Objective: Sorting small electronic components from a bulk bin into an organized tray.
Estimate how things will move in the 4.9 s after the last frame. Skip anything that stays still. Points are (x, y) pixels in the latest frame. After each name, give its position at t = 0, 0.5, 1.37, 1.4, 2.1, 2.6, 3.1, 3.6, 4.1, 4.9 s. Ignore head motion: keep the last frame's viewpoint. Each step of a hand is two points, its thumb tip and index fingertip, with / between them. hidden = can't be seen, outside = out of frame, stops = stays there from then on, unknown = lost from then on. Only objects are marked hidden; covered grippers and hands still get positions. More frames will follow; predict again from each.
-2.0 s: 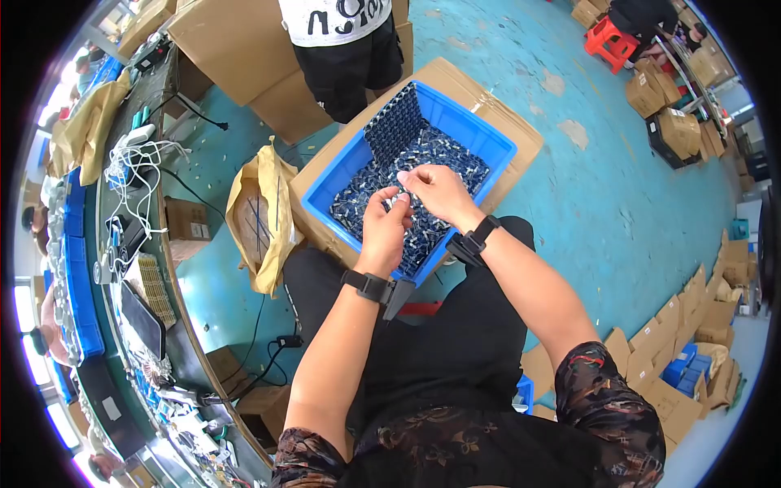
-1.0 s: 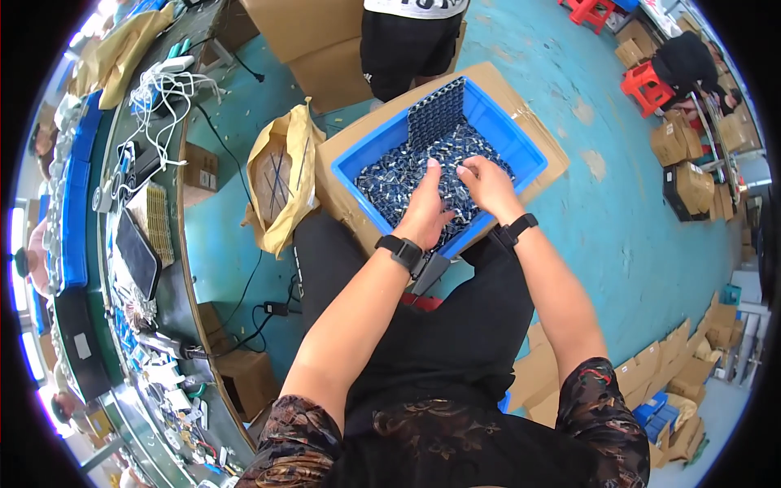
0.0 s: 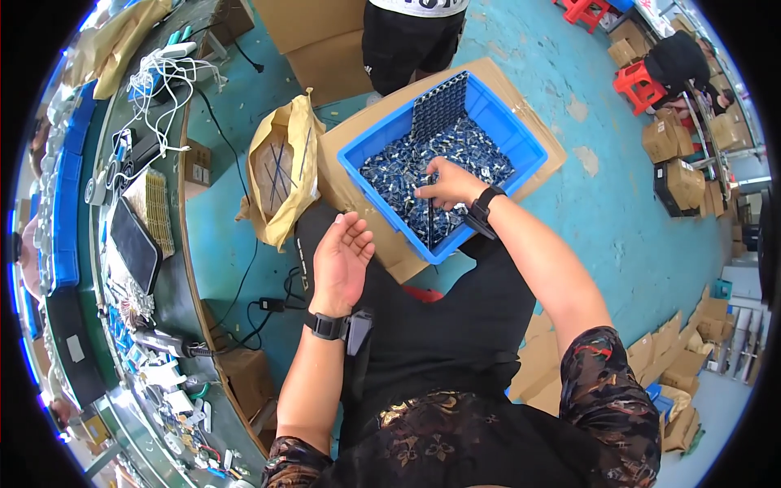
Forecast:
narrow blue circuit board panel: (431, 210) (451, 194) (433, 179) (432, 179) (431, 193) (423, 198) (418, 190) (421, 185) (412, 189) (415, 190)
left hand: (338, 218)/(353, 216) (426, 182)/(430, 177) (445, 208)/(434, 202) (444, 210)/(433, 204) (447, 219)/(435, 215) (436, 217)/(424, 214) (441, 209)/(428, 204) (448, 204)/(434, 197) (408, 177)/(411, 181) (417, 179)/(417, 188)
right hand: (422, 194)/(428, 174) (459, 164)/(452, 136) (458, 156)/(443, 167) (460, 153)/(445, 164) (454, 149)/(449, 151) (460, 156)/(464, 149) (434, 167)/(431, 170) (441, 165)/(435, 169) (427, 182)/(429, 195) (437, 173)/(442, 172)

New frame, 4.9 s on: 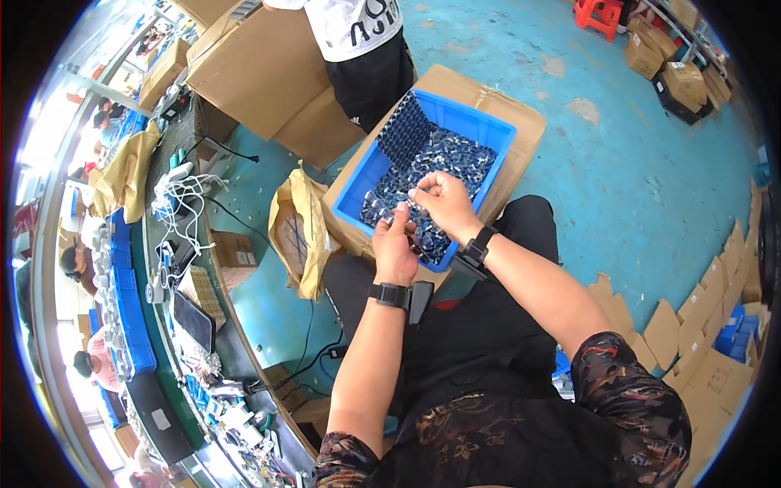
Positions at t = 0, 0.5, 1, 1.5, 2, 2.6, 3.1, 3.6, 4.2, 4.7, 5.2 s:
narrow blue circuit board panel: (400, 215) (403, 215) (411, 219) (422, 246) (416, 238) (405, 221) (407, 215) (411, 213) (416, 210) (425, 210) (423, 210)
left hand: (399, 205)/(403, 212) (404, 217)/(407, 213) (413, 221)/(418, 222) (414, 216)/(424, 218) (406, 211)/(412, 212) (390, 203)/(399, 207) (377, 195)/(387, 196) (397, 203)/(407, 211) (408, 207)/(432, 205) (417, 216)/(439, 220) (424, 222)/(443, 219)
right hand: (412, 194)/(418, 190) (415, 189)/(416, 185) (403, 184)/(402, 192) (411, 197)/(407, 198) (405, 190)/(408, 194) (401, 203)/(400, 208) (408, 198)/(407, 196) (413, 200)/(416, 203) (416, 201)/(424, 197) stops

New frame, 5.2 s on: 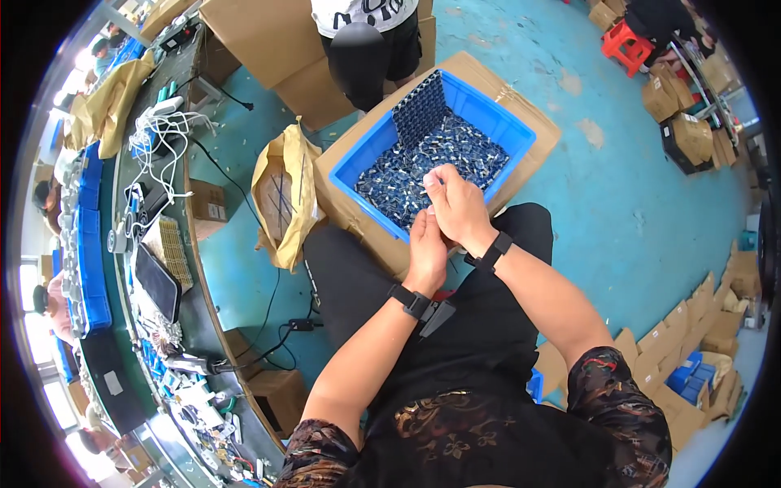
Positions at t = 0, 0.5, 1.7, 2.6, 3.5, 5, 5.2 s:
wide blue circuit board panel: (419, 111) (419, 111) (455, 139) (398, 200) (420, 201) (423, 204) (424, 210)
left hand: (428, 208)/(448, 208) (423, 199)/(444, 211) (396, 216)/(422, 220) (402, 213)/(389, 196) (396, 212)/(407, 198) (396, 199)/(405, 189) (392, 201)/(410, 194)
right hand: (430, 177)/(435, 181) (430, 165)/(435, 147) (491, 156)/(491, 152) (410, 190)/(410, 177) (428, 187)/(411, 188) (423, 210)/(409, 187) (423, 212)/(409, 193)

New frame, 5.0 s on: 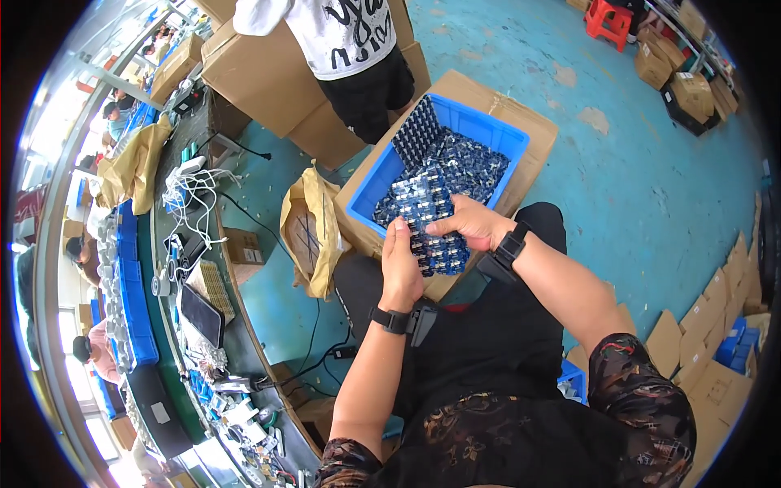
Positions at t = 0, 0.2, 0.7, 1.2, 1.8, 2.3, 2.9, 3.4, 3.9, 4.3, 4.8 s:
wide blue circuit board panel: (430, 222) (432, 227) (420, 224) (419, 238) (416, 241) (415, 249) (418, 249) (415, 246) (411, 240) (412, 232) (404, 227)
long blue circuit board strip: hidden hidden hidden (429, 191) (436, 202) (446, 208) (446, 214) (434, 216) (431, 216) (435, 213) (428, 211)
left hand: (404, 221)/(412, 212) (402, 224)/(418, 215) (391, 217)/(424, 205) (422, 227)/(423, 216) (447, 246)/(434, 237) (441, 253)/(430, 246) (441, 252)/(426, 243) (435, 245)/(421, 237) (431, 236)/(422, 227) (438, 230)/(426, 220) (430, 222)/(420, 216)
right hand: (427, 227)/(412, 209) (427, 229)/(414, 214) (414, 225)/(408, 212) (428, 207)/(419, 203) (436, 182)/(436, 185) (451, 163)/(439, 183) (438, 176)/(433, 174) (437, 174)/(431, 183) (433, 180)/(427, 182) (429, 194)/(427, 188) (427, 192)/(420, 191)

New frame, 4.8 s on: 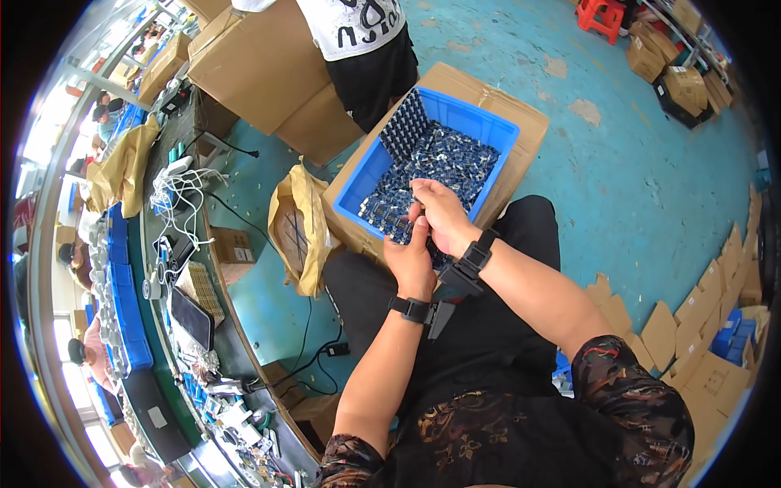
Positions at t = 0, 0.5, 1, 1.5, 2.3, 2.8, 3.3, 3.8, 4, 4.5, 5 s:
wide blue circuit board panel: (393, 222) (393, 220) (399, 214) (423, 232) (386, 223) (388, 217) (389, 215) (395, 219) (402, 221) stops
left hand: (420, 217)/(410, 211) (414, 210)/(405, 205) (422, 219)/(411, 207) (433, 231)/(433, 225) (417, 230)/(404, 225) (414, 224)/(403, 218) (416, 221)/(405, 216) (416, 211)/(403, 210) (420, 210)/(408, 208) stops
right hand: (416, 186)/(410, 185) (416, 186)/(408, 190) (402, 204)/(406, 187) (425, 169)/(409, 168) (405, 161)/(395, 178) (406, 167)/(398, 175) (407, 182)/(403, 185) (416, 183)/(415, 195) (420, 185)/(419, 204) (425, 182)/(424, 181) (421, 192)/(417, 202)

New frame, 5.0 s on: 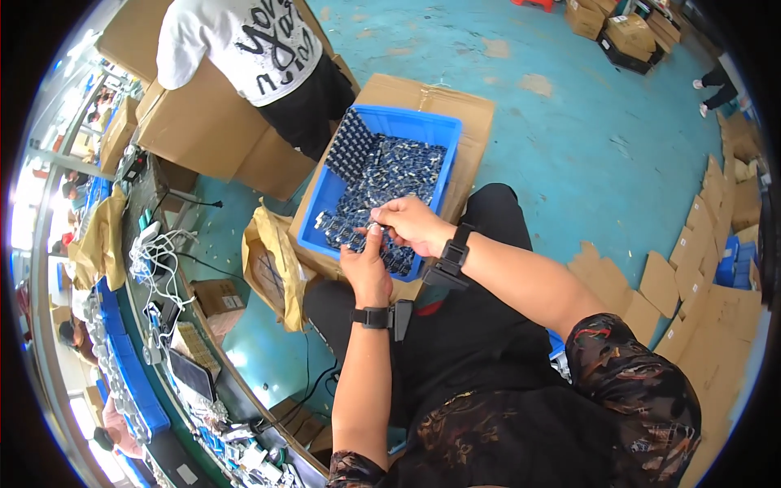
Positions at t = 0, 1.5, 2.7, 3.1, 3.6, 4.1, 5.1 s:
wide blue circuit board panel: (361, 242) (372, 233) (364, 217) (352, 220) (349, 219) (351, 221) (353, 237)
left hand: (373, 227)/(365, 227) (402, 246)/(386, 236) (387, 229)/(372, 222) (377, 223)/(365, 221) (373, 220)/(362, 222) (377, 225)/(365, 221) (359, 228)/(355, 227)
right hand: (373, 211)/(372, 222) (371, 185)/(369, 207) (369, 181)/(369, 193) (363, 196)/(362, 196) (370, 196)/(370, 196) (369, 183)/(367, 195) (371, 190)/(371, 187)

